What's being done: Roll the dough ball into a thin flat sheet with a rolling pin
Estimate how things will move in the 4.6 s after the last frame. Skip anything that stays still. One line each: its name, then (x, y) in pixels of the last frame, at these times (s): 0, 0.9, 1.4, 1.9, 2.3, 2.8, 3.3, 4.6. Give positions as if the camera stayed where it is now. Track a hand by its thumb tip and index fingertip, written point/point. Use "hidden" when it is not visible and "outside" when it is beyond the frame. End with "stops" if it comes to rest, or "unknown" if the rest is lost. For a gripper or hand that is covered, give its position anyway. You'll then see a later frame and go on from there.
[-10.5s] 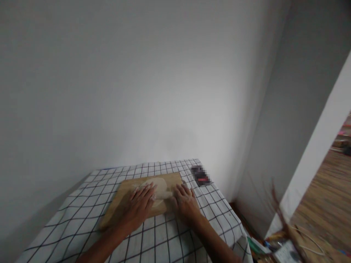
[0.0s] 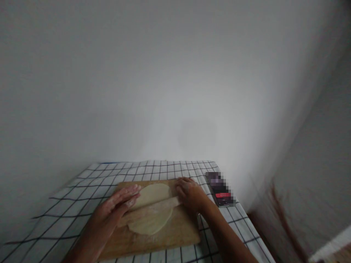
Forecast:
wooden rolling pin: (152, 210) (154, 211) (153, 211) (153, 211) (153, 211) (153, 210) (153, 211) (180, 171)
left hand: (137, 198)/(137, 189) (126, 195)/(127, 189) (129, 197)/(127, 189) (129, 198)/(127, 189) (129, 197)/(127, 189) (129, 198)/(127, 189) (128, 197)/(126, 187) (115, 226)/(124, 209)
right hand: (178, 190)/(175, 191) (179, 189)/(174, 188) (178, 189)/(174, 189) (178, 189)/(174, 189) (178, 189)/(174, 188) (178, 189)/(174, 188) (178, 189)/(174, 188) (187, 179)/(189, 183)

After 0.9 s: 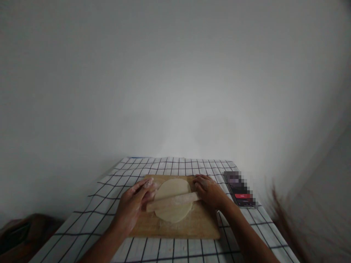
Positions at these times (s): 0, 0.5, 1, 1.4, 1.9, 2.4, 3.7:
wooden rolling pin: (175, 201) (175, 201) (175, 201) (175, 201) (175, 200) (175, 201) (199, 167)
left hand: (153, 184)/(153, 179) (155, 186)/(153, 179) (155, 187)/(153, 179) (155, 186)/(153, 179) (156, 187)/(153, 180) (155, 186)/(152, 178) (145, 209)/(151, 196)
right hand: (197, 184)/(193, 183) (197, 183)/(192, 183) (197, 184)/(193, 183) (197, 184)/(192, 183) (197, 184)/(192, 183) (197, 184)/(192, 183) (206, 175)/(207, 180)

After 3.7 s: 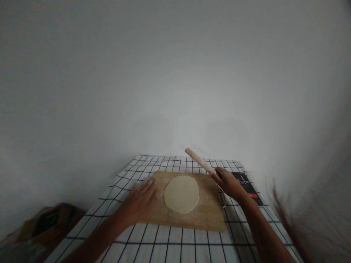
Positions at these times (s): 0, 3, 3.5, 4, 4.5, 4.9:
wooden rolling pin: (205, 165) (200, 155) (209, 155) (211, 157) (211, 157) (192, 178)
round flat dough sheet: (182, 194) (185, 194) (170, 184) (183, 177) (187, 192) (183, 192)
right hand: (212, 173)/(213, 177) (198, 178)/(200, 178) (203, 171)/(205, 177) (206, 170)/(210, 178) (207, 170)/(210, 177) (200, 188)/(206, 188)

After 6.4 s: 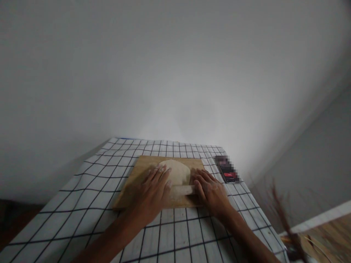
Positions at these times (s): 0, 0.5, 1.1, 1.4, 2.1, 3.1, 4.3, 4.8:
wooden rolling pin: (179, 191) (180, 191) (180, 184) (181, 184) (183, 184) (176, 174) (180, 176) (173, 168)
left hand: (169, 187)/(172, 172) (170, 186)/(170, 169) (171, 181)/(171, 168) (171, 184)/(171, 170) (174, 187)/(173, 171) (170, 176)/(167, 164) (177, 184)/(173, 168) (168, 171)/(167, 163)
right hand: (198, 183)/(193, 179) (191, 170)/(199, 180) (193, 169)/(194, 175) (194, 168)/(198, 175) (198, 170)/(193, 167) (185, 156)/(182, 156) (196, 164)/(191, 160) (180, 154)/(176, 154)

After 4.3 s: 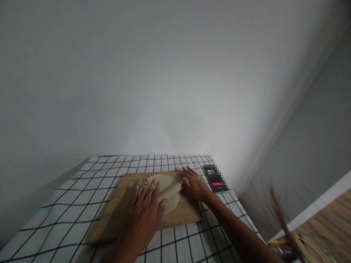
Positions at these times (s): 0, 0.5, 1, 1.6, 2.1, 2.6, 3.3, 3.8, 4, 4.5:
wooden rolling pin: (168, 193) (161, 185) (169, 193) (163, 186) (166, 187) (165, 184) (162, 184) (164, 183) (168, 189) (165, 201)
left hand: (165, 202)/(161, 185) (155, 189)/(154, 180) (167, 198)/(163, 183) (162, 189)/(156, 178) (163, 194)/(162, 182) (163, 188)/(157, 178) (154, 189)/(157, 180) (155, 187)/(157, 177) (163, 198)/(166, 184) (154, 193)/(162, 180)
right hand: (184, 178)/(180, 173) (168, 168)/(165, 168) (180, 174)/(175, 172) (169, 166)/(166, 169) (175, 170)/(172, 169) (172, 168)/(170, 170) (170, 164)/(169, 166) (172, 167)/(171, 168) (182, 177)/(180, 175) (180, 193)/(181, 192)

